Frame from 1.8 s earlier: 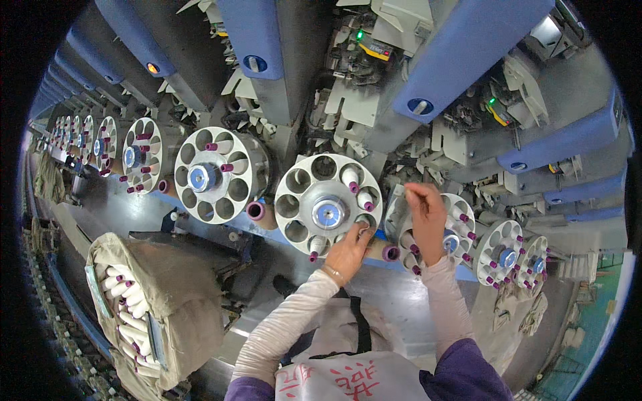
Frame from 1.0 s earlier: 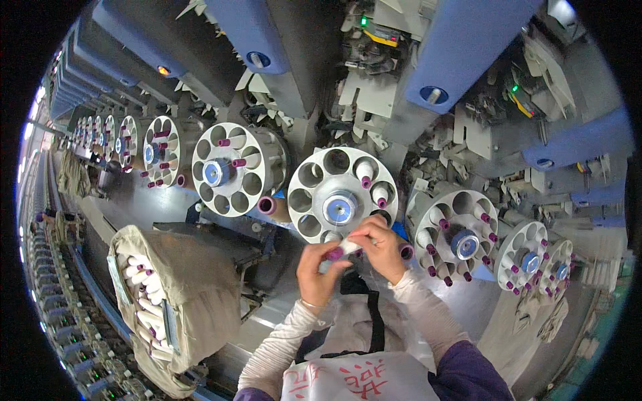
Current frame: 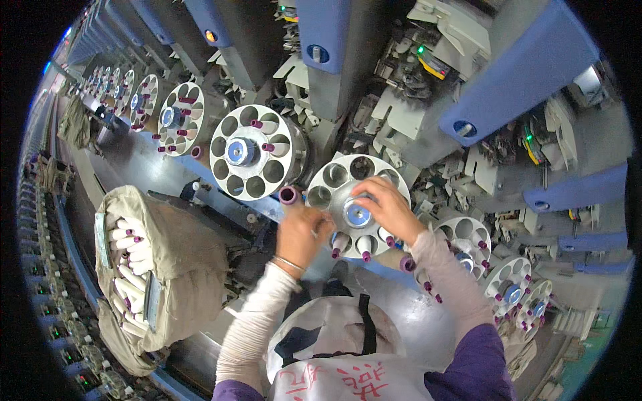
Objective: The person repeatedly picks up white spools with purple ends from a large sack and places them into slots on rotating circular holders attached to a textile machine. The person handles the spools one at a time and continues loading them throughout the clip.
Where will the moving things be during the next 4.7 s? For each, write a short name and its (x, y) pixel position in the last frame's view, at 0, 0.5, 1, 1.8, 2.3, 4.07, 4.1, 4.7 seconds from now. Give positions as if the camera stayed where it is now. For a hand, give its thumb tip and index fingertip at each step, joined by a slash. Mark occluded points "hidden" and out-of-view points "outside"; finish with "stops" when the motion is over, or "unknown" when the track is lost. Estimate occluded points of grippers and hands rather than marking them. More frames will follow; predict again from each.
white spool with purple ends: hidden hidden hidden hidden hidden (311, 251) (308, 253) (281, 274)
round slotted spool holder: (358, 206) (357, 211) (357, 211) (357, 211) (357, 211) (367, 212) (365, 213) (368, 232)
left hand: (332, 224)/(327, 210) (377, 244)/(378, 253) (314, 223)/(311, 204) (139, 295)/(133, 287) (155, 299)/(161, 294) (333, 259)/(327, 223) (330, 262)/(323, 223) (275, 222)/(317, 249)
right hand: (355, 197)/(357, 190) (416, 237)/(416, 232) (351, 261)/(356, 255) (343, 181)/(343, 160) (138, 239)/(132, 231) (365, 227)/(368, 218) (361, 230)/(365, 218) (303, 264)/(303, 243)

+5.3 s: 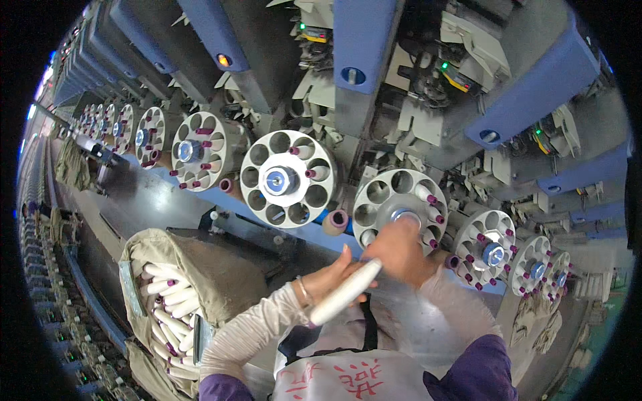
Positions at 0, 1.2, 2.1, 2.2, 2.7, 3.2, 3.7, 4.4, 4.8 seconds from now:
white spool with purple ends: hidden (223, 308) (204, 263) (217, 262) (298, 252) (345, 212) stops
white spool with purple ends: hidden hidden (180, 330) (192, 318) (272, 272) (291, 230) (268, 248) (312, 227) (331, 217)
round slotted spool holder: (288, 178) (288, 178) (288, 178) (288, 178) (288, 178) (288, 178) (288, 178) (288, 178) (319, 180)
left hand: (345, 248)/(374, 271) (182, 304)/(180, 292) (174, 313)/(166, 301) (185, 298)/(178, 285) (273, 249)/(266, 245) (268, 217)/(282, 212) (235, 244)/(250, 212) (342, 221)/(351, 216) (330, 226)/(322, 214)
right hand: (372, 247)/(377, 246) (212, 299)/(202, 296) (194, 285)/(189, 248) (208, 284)/(204, 247) (301, 242)/(305, 241) (369, 190)/(366, 199) (276, 257)/(278, 231) (336, 186)/(333, 191) (320, 182)/(312, 177)

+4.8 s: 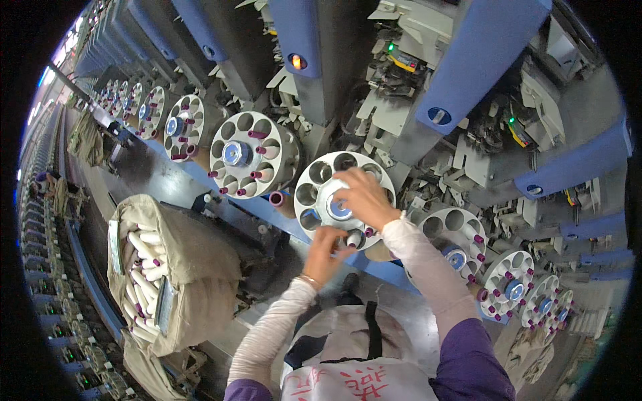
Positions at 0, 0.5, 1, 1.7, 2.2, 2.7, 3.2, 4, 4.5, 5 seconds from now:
white spool with purple ends: (353, 240) (322, 267) (347, 247) hidden hidden hidden hidden hidden hidden hidden
white spool with purple ends: hidden hidden hidden (193, 259) (160, 206) (302, 262) (345, 257) hidden hidden (327, 244)
white spool with purple ends: hidden hidden hidden hidden hidden hidden (247, 237) (245, 227) (278, 227) (310, 226)
white spool with purple ends: hidden hidden hidden hidden hidden (141, 253) (209, 249) (266, 235) (294, 228) (257, 243)
left hand: (350, 247)/(344, 235) (304, 285)/(302, 279) (348, 279)/(328, 246) (184, 281)/(184, 265) (165, 264)/(167, 256) (154, 265)/(156, 249) (216, 247)/(207, 213) (189, 209)/(222, 212) (284, 261)/(281, 231) (247, 265)/(248, 258)
right hand: (345, 203)/(338, 196) (331, 264)/(327, 254) (369, 206)/(373, 209) (168, 249)/(159, 234) (148, 223)/(146, 206) (301, 259)/(283, 260) (361, 257)/(341, 249) (270, 236)/(275, 216) (327, 194)/(314, 178) (358, 202)/(353, 205)

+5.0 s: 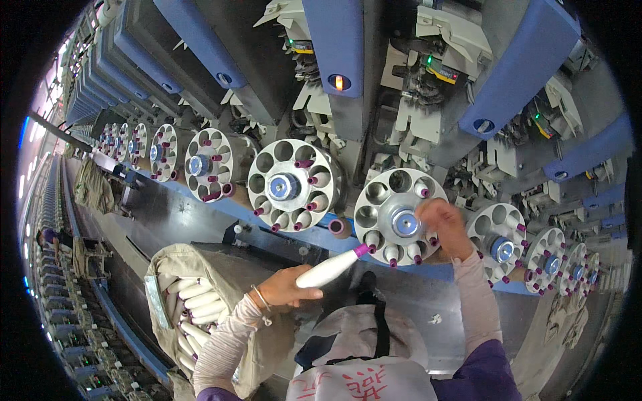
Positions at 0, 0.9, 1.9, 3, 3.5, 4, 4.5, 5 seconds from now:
white spool with purple ends: (373, 241) (373, 241) (373, 241) (346, 250) (339, 254) (348, 253) (349, 252) (360, 251)
white spool with purple ends: (329, 269) (325, 265) (370, 219) stops
left hand: (322, 293)/(315, 284) (328, 270)/(329, 271) (364, 247)/(352, 232) (317, 262)/(312, 260) (307, 261)/(307, 261) (310, 253)/(308, 258) (319, 249)/(312, 255) (345, 261)/(332, 256)
right hand: (422, 209)/(417, 213) (512, 197)/(507, 199) (440, 210)/(445, 197) (347, 283)/(352, 279) (360, 245)/(358, 234) (350, 283)/(358, 282) (362, 251)/(363, 244) (363, 291)/(368, 290)

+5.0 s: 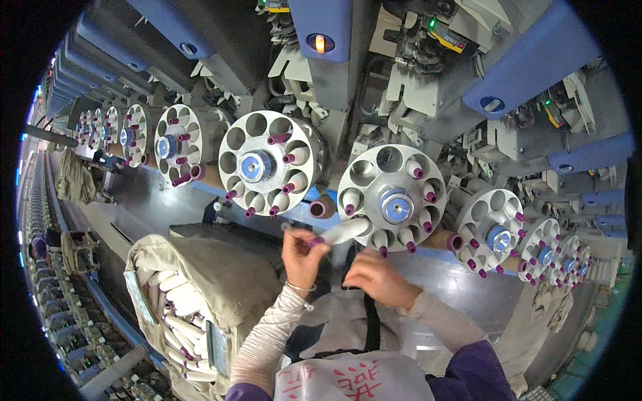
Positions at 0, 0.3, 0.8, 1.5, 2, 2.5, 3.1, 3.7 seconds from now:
white spool with purple ends: (381, 242) (380, 243) (368, 264) hidden hidden hidden hidden hidden
white spool with purple ends: (341, 233) (360, 227) (360, 227) hidden hidden hidden hidden hidden
white spool with purple ends: hidden hidden hidden hidden (197, 301) (179, 319) (223, 223) hidden
white spool with purple ends: hidden hidden hidden hidden (214, 355) (157, 348) (205, 253) (193, 241)
round slotted spool holder: (392, 197) (392, 197) (392, 197) (396, 203) (419, 201) stops
left hand: (323, 245)/(308, 240) (385, 263)/(385, 249) (361, 283)/(358, 270) (205, 342)/(193, 333) (207, 361)/(204, 349) (146, 344)/(142, 327) (184, 235)/(187, 223) (171, 227)/(192, 221)
right hand: (344, 282)/(350, 280) (472, 210)/(465, 219) (370, 249)/(372, 248) (406, 198)/(403, 194) (199, 306)/(193, 299) (154, 315)/(162, 307) (286, 169)/(276, 180) (184, 202)/(179, 195)

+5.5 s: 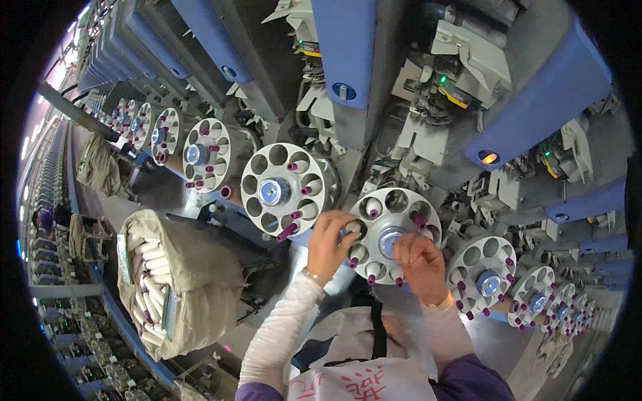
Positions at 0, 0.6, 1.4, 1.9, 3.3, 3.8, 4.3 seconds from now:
white spool with purple ends: (353, 230) (332, 221) (352, 226) hidden hidden hidden hidden
thin white spool with purple ends: hidden hidden hidden hidden (338, 317) (321, 357) (305, 390)
left hand: (353, 241)/(343, 223) (324, 231)/(313, 224) (334, 261)/(323, 242) (342, 353)/(330, 344) (329, 321)/(326, 314) (327, 394)/(331, 396) (310, 385)/(310, 388)
right hand: (383, 256)/(386, 250) (335, 215)/(336, 211) (363, 303)/(358, 292) (357, 250)/(364, 244) (350, 302)/(354, 307) (369, 187)/(373, 186) (325, 321)/(327, 326)

